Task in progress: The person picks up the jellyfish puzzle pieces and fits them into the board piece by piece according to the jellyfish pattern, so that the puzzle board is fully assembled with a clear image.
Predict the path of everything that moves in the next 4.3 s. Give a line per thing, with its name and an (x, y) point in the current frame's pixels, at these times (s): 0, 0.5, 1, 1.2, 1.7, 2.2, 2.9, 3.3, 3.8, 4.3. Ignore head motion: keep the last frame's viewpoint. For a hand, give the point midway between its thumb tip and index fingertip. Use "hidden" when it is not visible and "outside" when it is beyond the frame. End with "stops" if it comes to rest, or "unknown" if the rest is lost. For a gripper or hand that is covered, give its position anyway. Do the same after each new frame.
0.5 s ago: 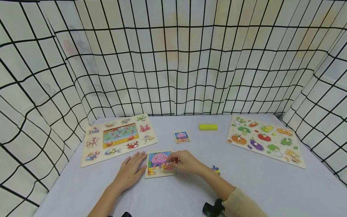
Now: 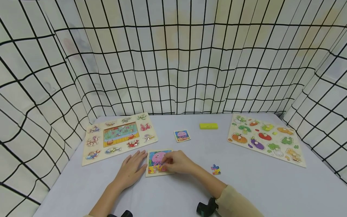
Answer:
right hand: (156, 165) (154, 166) (153, 166) (153, 166) (155, 168) (166, 170) (193, 165) (205, 169) (207, 170) (204, 166)

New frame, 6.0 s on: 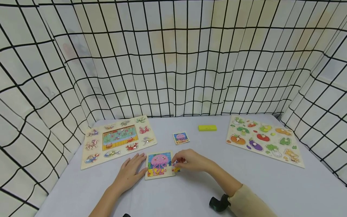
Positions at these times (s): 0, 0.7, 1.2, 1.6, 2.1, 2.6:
blue, purple and yellow jigsaw piece: (176, 167) (169, 168) stops
right hand: (167, 165) (161, 165) stops

